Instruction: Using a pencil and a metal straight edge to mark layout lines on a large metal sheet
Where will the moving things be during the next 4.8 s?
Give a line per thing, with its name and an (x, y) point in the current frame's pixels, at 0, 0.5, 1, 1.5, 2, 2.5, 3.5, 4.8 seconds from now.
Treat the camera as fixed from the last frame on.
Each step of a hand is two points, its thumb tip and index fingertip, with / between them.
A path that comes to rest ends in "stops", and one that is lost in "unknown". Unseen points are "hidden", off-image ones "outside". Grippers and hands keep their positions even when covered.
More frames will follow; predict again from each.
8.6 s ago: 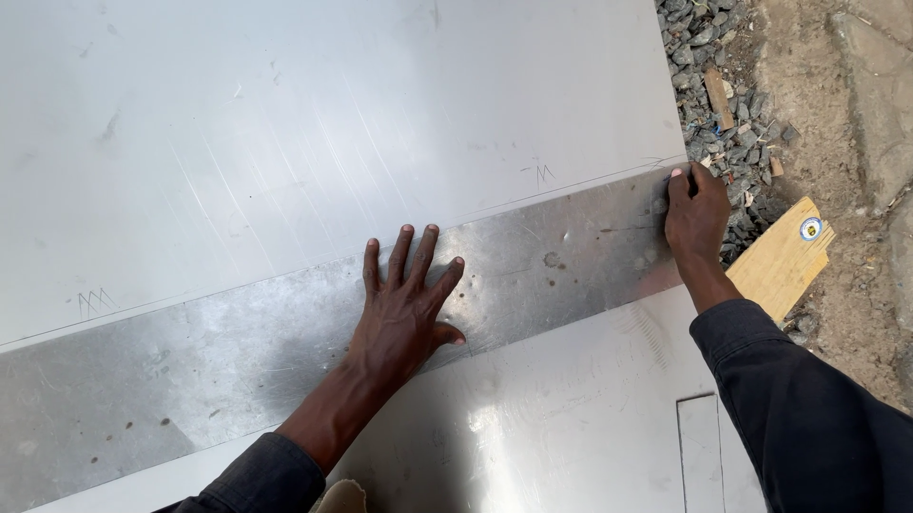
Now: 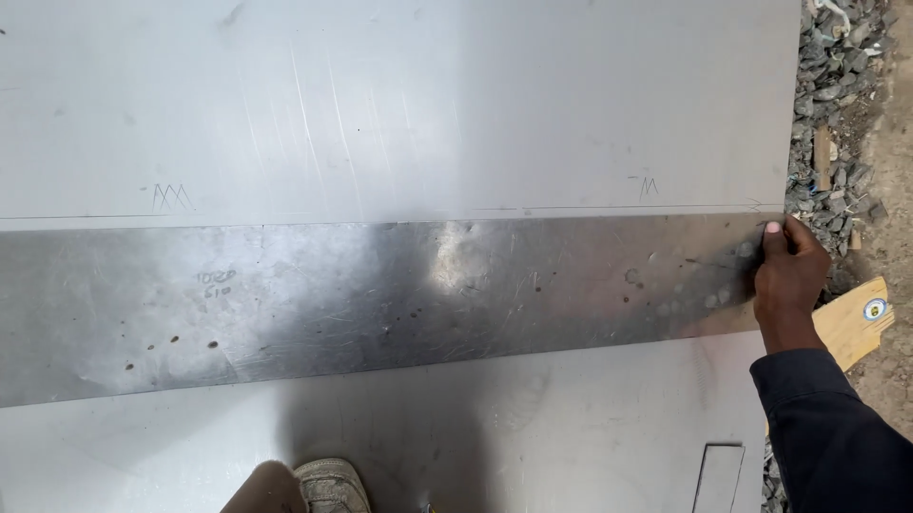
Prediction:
long metal straight edge: (342, 299) (340, 299) (355, 300) (355, 294) (389, 280) (398, 282) (413, 280) (381, 288)
short yellow pencil: hidden hidden hidden (784, 234) (809, 228) (801, 202) (785, 210) (797, 205)
right hand: (771, 225)/(781, 212) (769, 224)/(778, 212) (765, 225)/(775, 214) (766, 225)/(774, 214) (802, 222)/(810, 213) (794, 203)/(780, 205) (779, 208)/(776, 205) (791, 207)/(782, 201)

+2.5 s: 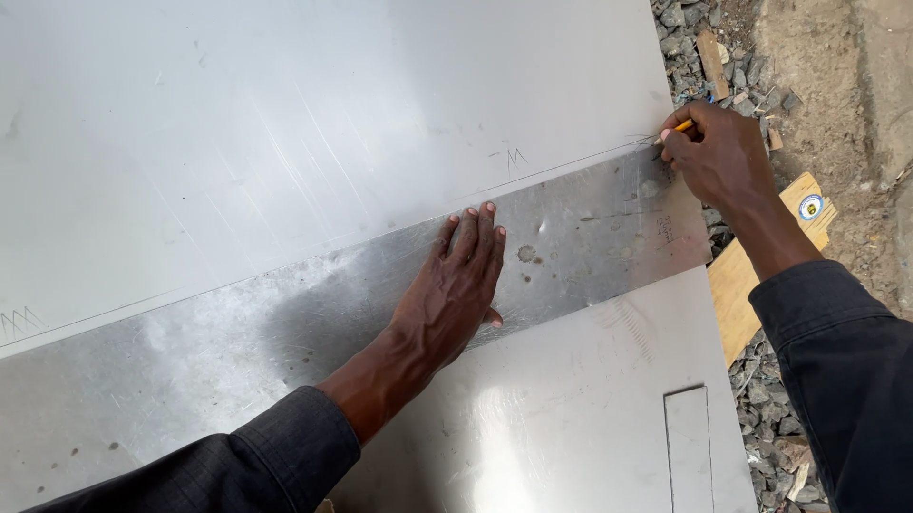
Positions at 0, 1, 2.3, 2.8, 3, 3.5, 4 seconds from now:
short yellow pencil: (680, 128) (671, 139) (679, 131) (566, 164) (543, 168) (509, 179) (506, 200)
left hand: (505, 320)/(497, 231) (504, 292)/(546, 240) (509, 298)/(542, 236) (503, 295)/(537, 244) (507, 295)/(532, 246) (503, 297)/(530, 245) (503, 287)/(521, 244)
right hand: (672, 132)/(663, 136) (664, 139)/(661, 137) (673, 135)/(666, 130) (561, 177)/(556, 175) (538, 179)/(538, 179) (503, 188)/(495, 188) (513, 209)/(494, 200)

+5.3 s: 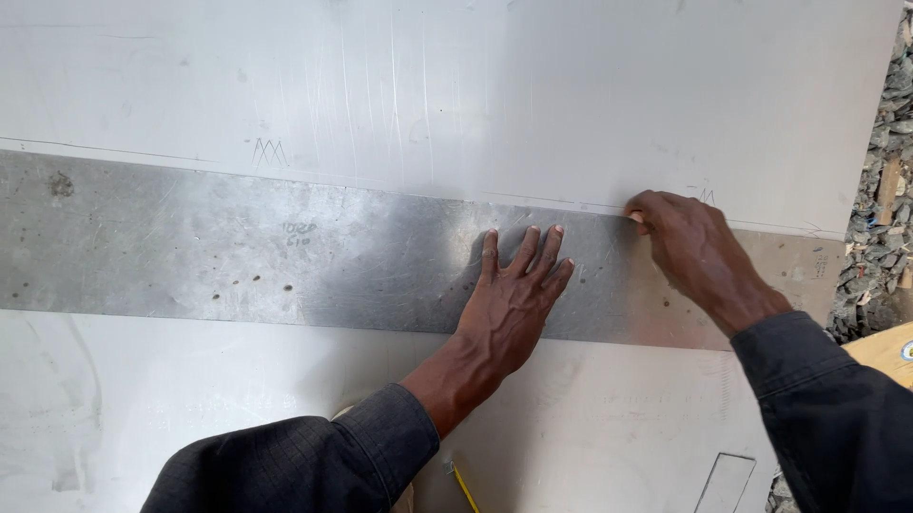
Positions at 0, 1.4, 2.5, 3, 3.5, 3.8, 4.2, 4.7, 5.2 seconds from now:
long metal straight edge: (371, 261) (336, 262) (298, 271) (240, 265) (201, 268) (182, 261) (139, 260) (77, 276) (69, 274)
left hand: (529, 310)/(568, 262) (446, 271)/(457, 240) (241, 245)/(108, 210) (248, 248)/(112, 209) (216, 245)/(109, 214) (92, 232)/(56, 205) outside outside outside
right hand: (642, 217)/(631, 220) (501, 203)/(488, 217) (481, 216)/(472, 213) (119, 165)/(131, 176) outside outside outside outside outside

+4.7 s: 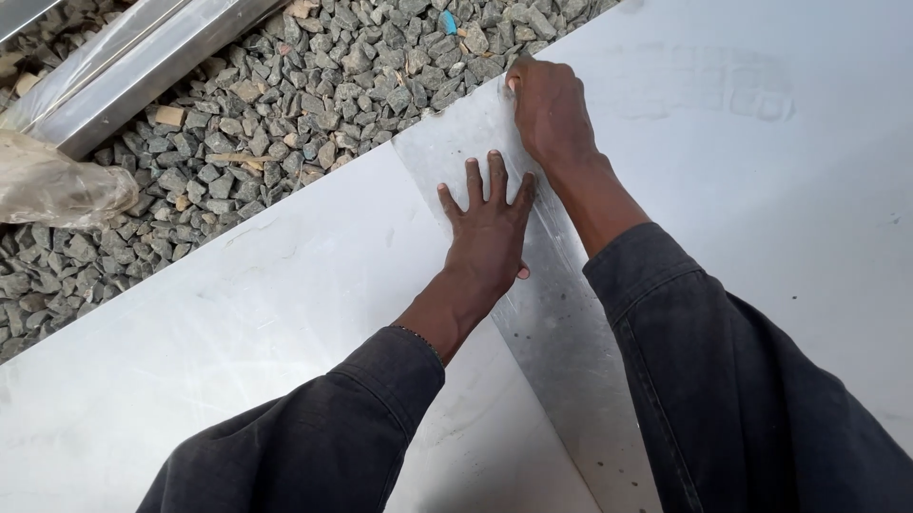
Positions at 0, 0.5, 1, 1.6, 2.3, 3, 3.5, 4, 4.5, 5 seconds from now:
long metal straight edge: (571, 370) (564, 361) (610, 401) (623, 460) (629, 457) (689, 479) outside outside outside outside
left hand: (517, 277)/(527, 175) (518, 277)/(524, 176) (515, 275)/(522, 181) (516, 272)/(519, 173) (516, 272)/(518, 175) (639, 455)/(610, 401) (551, 464)/(531, 410) outside/(592, 496) outside/(613, 494) outside
right hand: (522, 82)/(519, 97) (513, 81)/(499, 79) (638, 306)/(625, 302) outside/(755, 493) outside outside outside outside outside outside

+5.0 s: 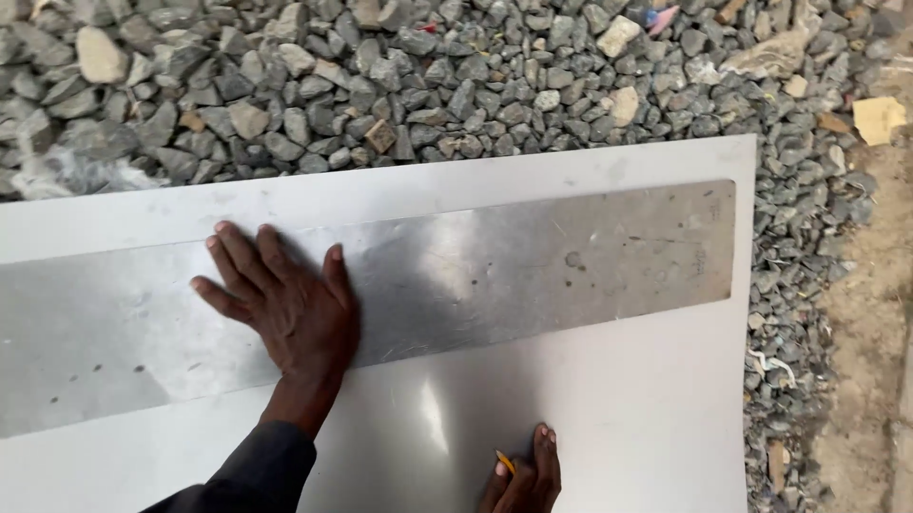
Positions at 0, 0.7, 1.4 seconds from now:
long metal straight edge: (335, 296) (398, 293) (447, 273)
short yellow pencil: (506, 462) (647, 393) (771, 172)
left hand: (331, 252)/(263, 232) (343, 243)/(279, 230) (389, 240)/(317, 212)
right hand: (505, 468)/(509, 463) (631, 382)/(642, 362) (717, 180)/(769, 163)

